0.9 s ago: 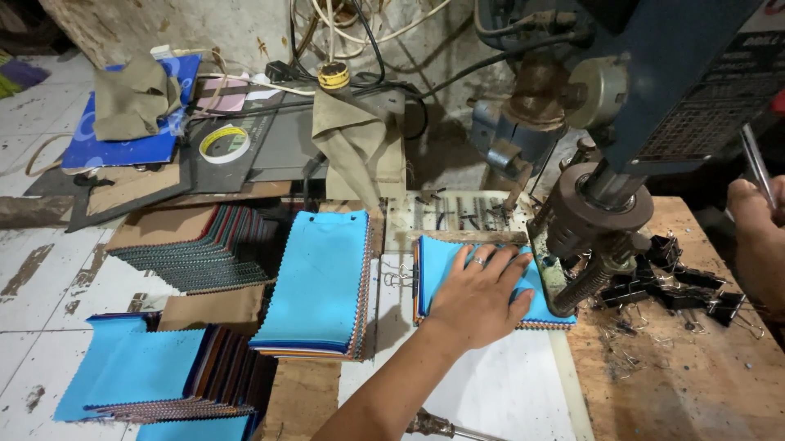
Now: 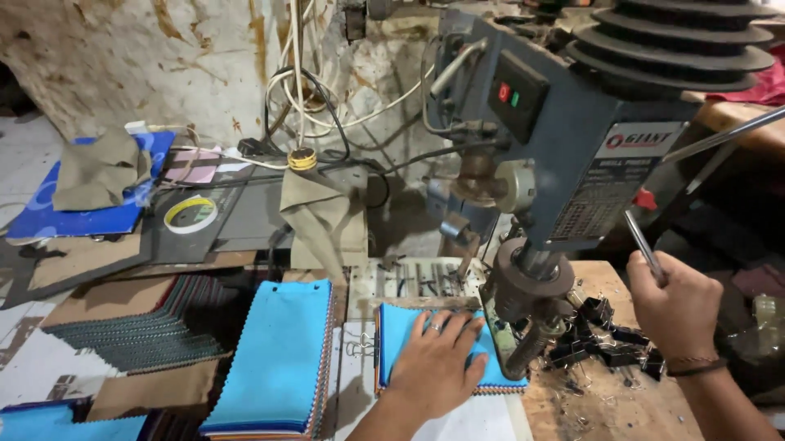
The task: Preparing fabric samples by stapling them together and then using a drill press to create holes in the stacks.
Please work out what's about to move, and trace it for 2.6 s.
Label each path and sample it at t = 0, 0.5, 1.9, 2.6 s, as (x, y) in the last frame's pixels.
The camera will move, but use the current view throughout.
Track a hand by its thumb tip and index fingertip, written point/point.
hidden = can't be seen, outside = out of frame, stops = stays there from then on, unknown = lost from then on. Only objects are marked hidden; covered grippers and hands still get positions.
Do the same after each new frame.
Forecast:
right hand: (641, 257)/(665, 298) (640, 257)/(660, 297) (635, 258)/(651, 299) (622, 257)/(651, 293)

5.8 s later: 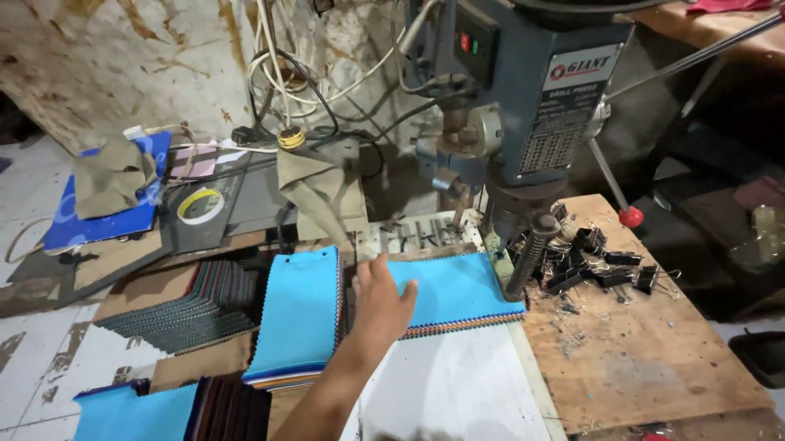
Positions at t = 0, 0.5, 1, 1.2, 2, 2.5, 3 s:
blue-topped fabric swatch stack with binder clip: (451, 294) (444, 294) (457, 302) (480, 330) (491, 412) outside outside
wooden-handled awl: hidden hidden hidden hidden (598, 411) (512, 378) (523, 387)
left hand: (410, 281)/(383, 258) (409, 287)/(373, 282) (428, 302)/(392, 299) (459, 340)/(437, 342) unknown

